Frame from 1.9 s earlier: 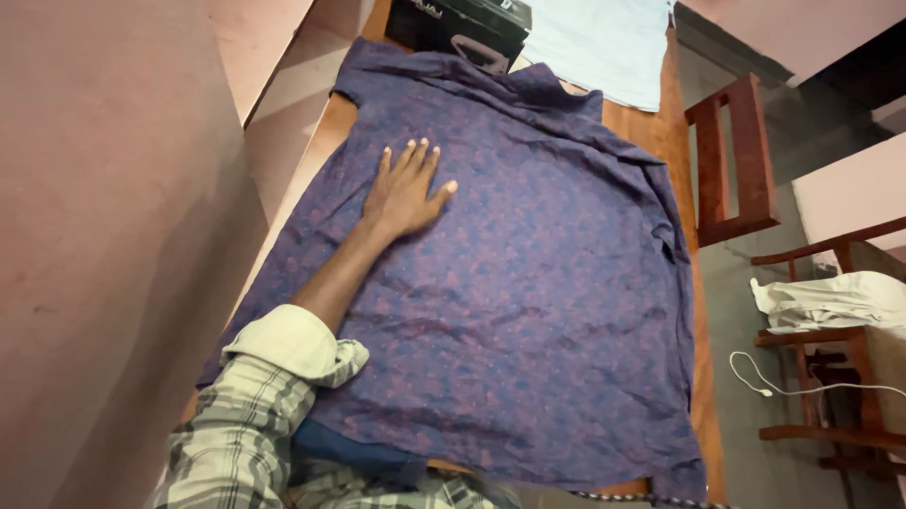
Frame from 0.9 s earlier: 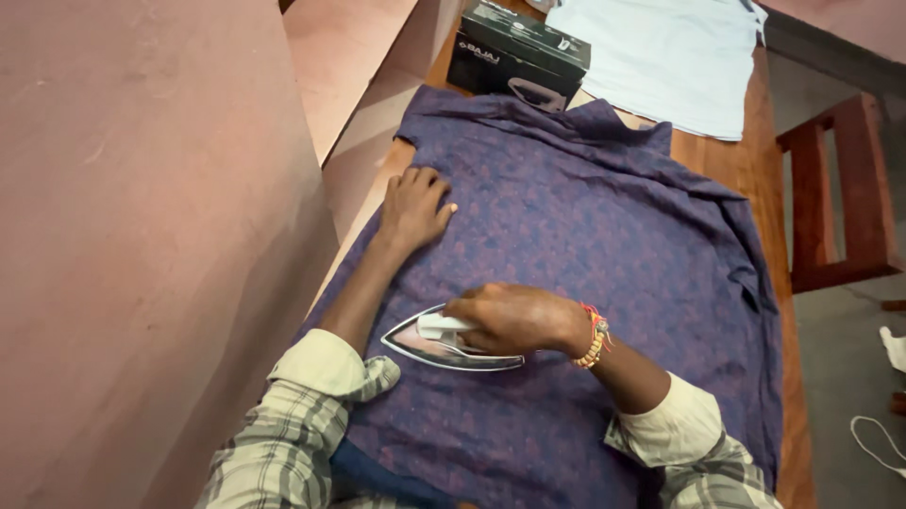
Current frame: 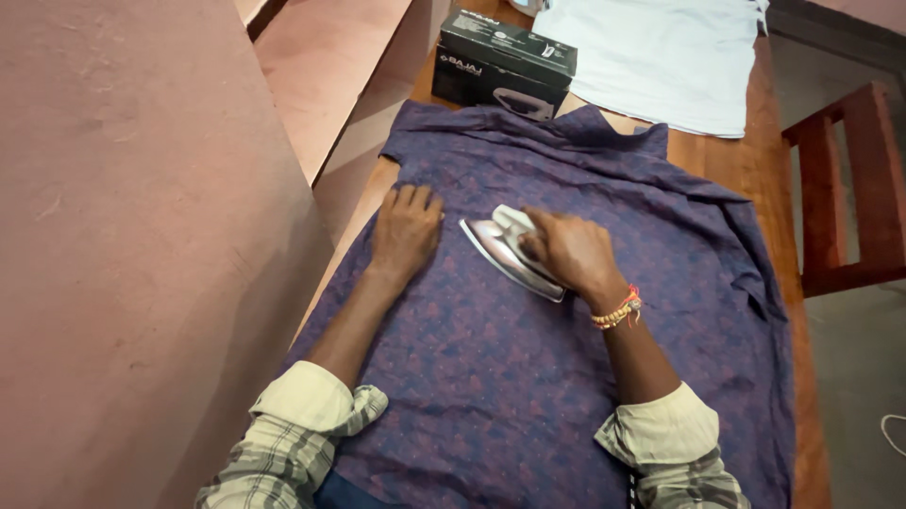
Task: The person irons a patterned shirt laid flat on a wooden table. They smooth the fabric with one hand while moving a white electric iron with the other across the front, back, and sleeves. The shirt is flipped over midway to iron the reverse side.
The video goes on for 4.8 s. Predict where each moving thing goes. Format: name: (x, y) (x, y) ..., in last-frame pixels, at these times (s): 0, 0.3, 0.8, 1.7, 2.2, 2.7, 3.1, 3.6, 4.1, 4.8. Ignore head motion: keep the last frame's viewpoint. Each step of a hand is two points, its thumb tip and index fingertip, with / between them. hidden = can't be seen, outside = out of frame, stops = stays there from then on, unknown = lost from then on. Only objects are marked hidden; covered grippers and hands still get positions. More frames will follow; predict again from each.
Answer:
white electric iron: (515, 254) (548, 227) (511, 276) (435, 396) (416, 339) (460, 277) (474, 283) (515, 250) (556, 238) (446, 400)
left hand: (442, 219)/(436, 204) (443, 222)/(437, 200) (436, 216)/(433, 193) (419, 193)/(423, 180) (429, 191)/(431, 188) (431, 207)/(429, 203) (425, 215)/(428, 193) stops
right hand: (524, 237)/(526, 210) (564, 209)/(570, 197) (527, 260)/(536, 246) (451, 417)/(432, 392) (421, 331)/(437, 309) (458, 264)/(485, 252) (481, 274)/(486, 247) (524, 237)/(536, 217) (564, 223)/(580, 206) (484, 398)/(472, 379)

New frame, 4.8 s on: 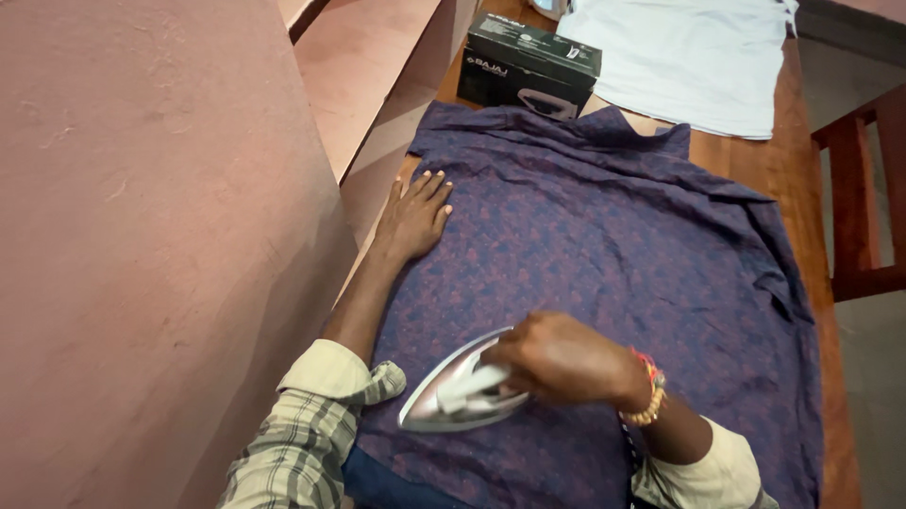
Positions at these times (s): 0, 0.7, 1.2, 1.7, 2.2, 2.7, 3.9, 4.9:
white electric iron: (469, 383) (474, 347) (476, 320) (498, 305) (514, 292) (532, 285) (573, 257) (609, 267)
right hand: (506, 382)/(494, 364) (502, 348)/(496, 327) (493, 316)/(495, 292) (506, 293)/(512, 275) (522, 280)/(544, 275) (535, 270)/(555, 267) (577, 242)/(595, 239) (614, 251)/(634, 252)

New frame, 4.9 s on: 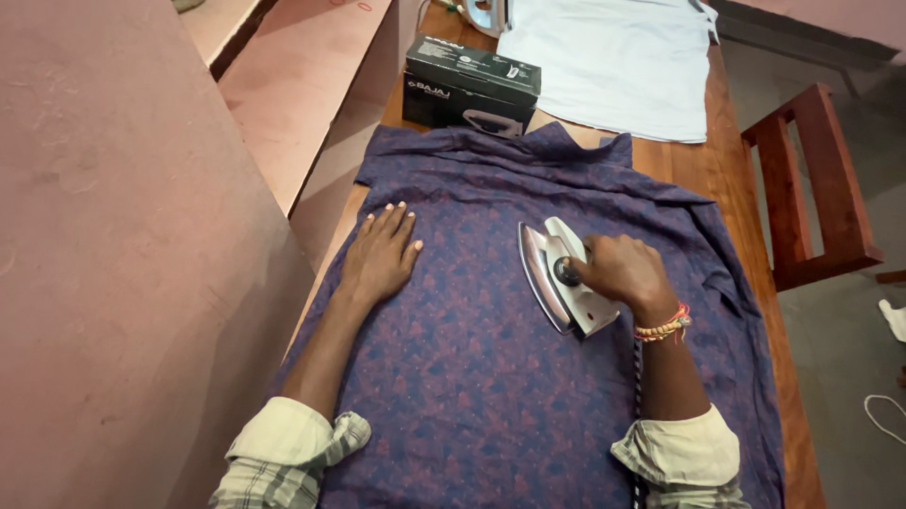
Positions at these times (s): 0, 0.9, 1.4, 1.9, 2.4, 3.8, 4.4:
white electric iron: (565, 277) (592, 280) (608, 273) (613, 262) (656, 258) (440, 371) (491, 320)
right hand: (567, 262)/(587, 259) (599, 260)/(620, 259) (608, 259)/(635, 256) (614, 250)/(631, 239) (659, 242)/(684, 245) (448, 370)/(472, 358) (492, 305)/(515, 298)

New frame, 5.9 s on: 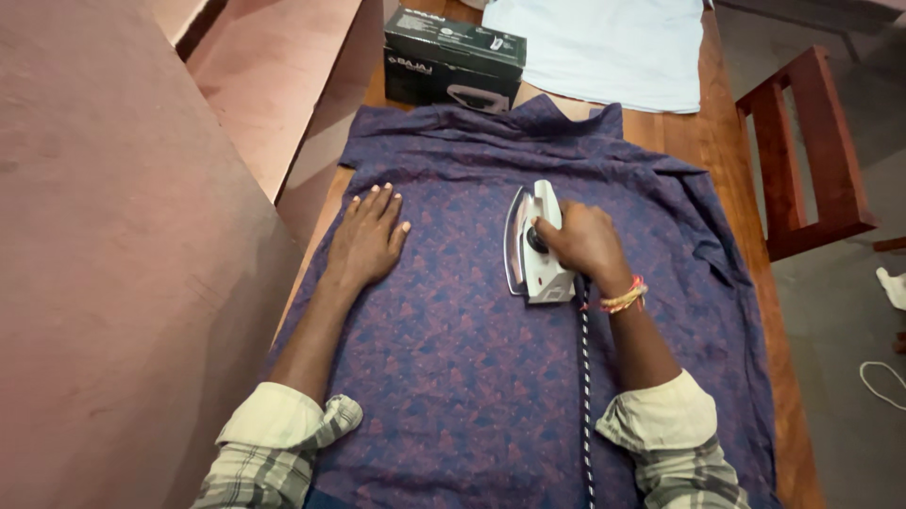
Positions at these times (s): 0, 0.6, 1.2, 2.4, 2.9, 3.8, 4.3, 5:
white electric iron: (539, 243) (540, 245) (568, 237) (663, 271) (453, 401) (486, 329) (529, 306) (583, 304)
right hand: (534, 222)/(550, 225) (548, 193)/(535, 207) (568, 189)/(561, 211) (676, 222)/(653, 240) (449, 386)/(444, 390) (486, 297)/(472, 309) (529, 268)/(519, 282) (586, 270)/(577, 286)

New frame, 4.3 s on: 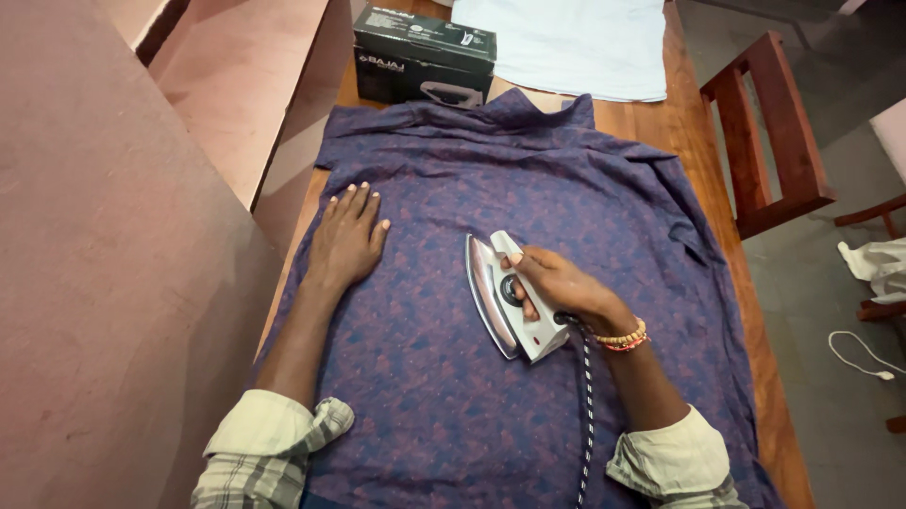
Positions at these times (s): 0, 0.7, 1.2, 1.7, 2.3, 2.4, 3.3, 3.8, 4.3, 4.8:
white electric iron: (514, 296) (567, 290) (619, 279) (662, 272) (472, 364) (458, 395) (453, 327) (493, 279) (551, 274) (630, 255)
right hand: (511, 259)/(503, 273) (567, 256)/(560, 273) (627, 248)/(618, 264) (667, 235)/(657, 251) (507, 388)/(472, 363) (492, 419)/(453, 397) (470, 319)/(460, 282) (504, 270)/(513, 230) (561, 254)/(572, 239) (631, 238)/(651, 221)

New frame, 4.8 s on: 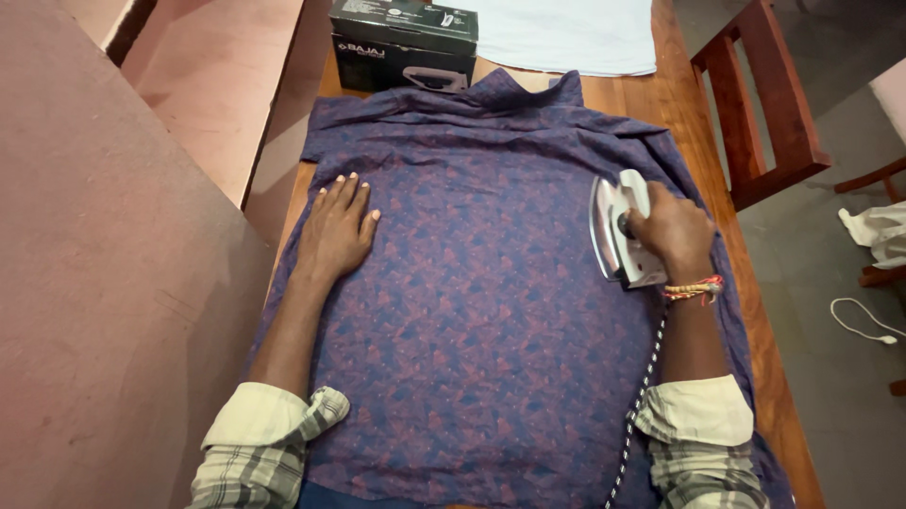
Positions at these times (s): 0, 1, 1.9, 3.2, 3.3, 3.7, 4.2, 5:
white electric iron: (626, 230) (445, 429) (476, 272) (415, 385) (422, 362) (485, 251) (468, 276) (376, 409)
right hand: (626, 213)/(646, 194) (471, 422)/(443, 406) (488, 263)/(494, 234) (449, 394)/(424, 344) (456, 368)/(435, 320) (485, 253)/(500, 221) (478, 290)/(472, 234) (403, 448)/(361, 419)

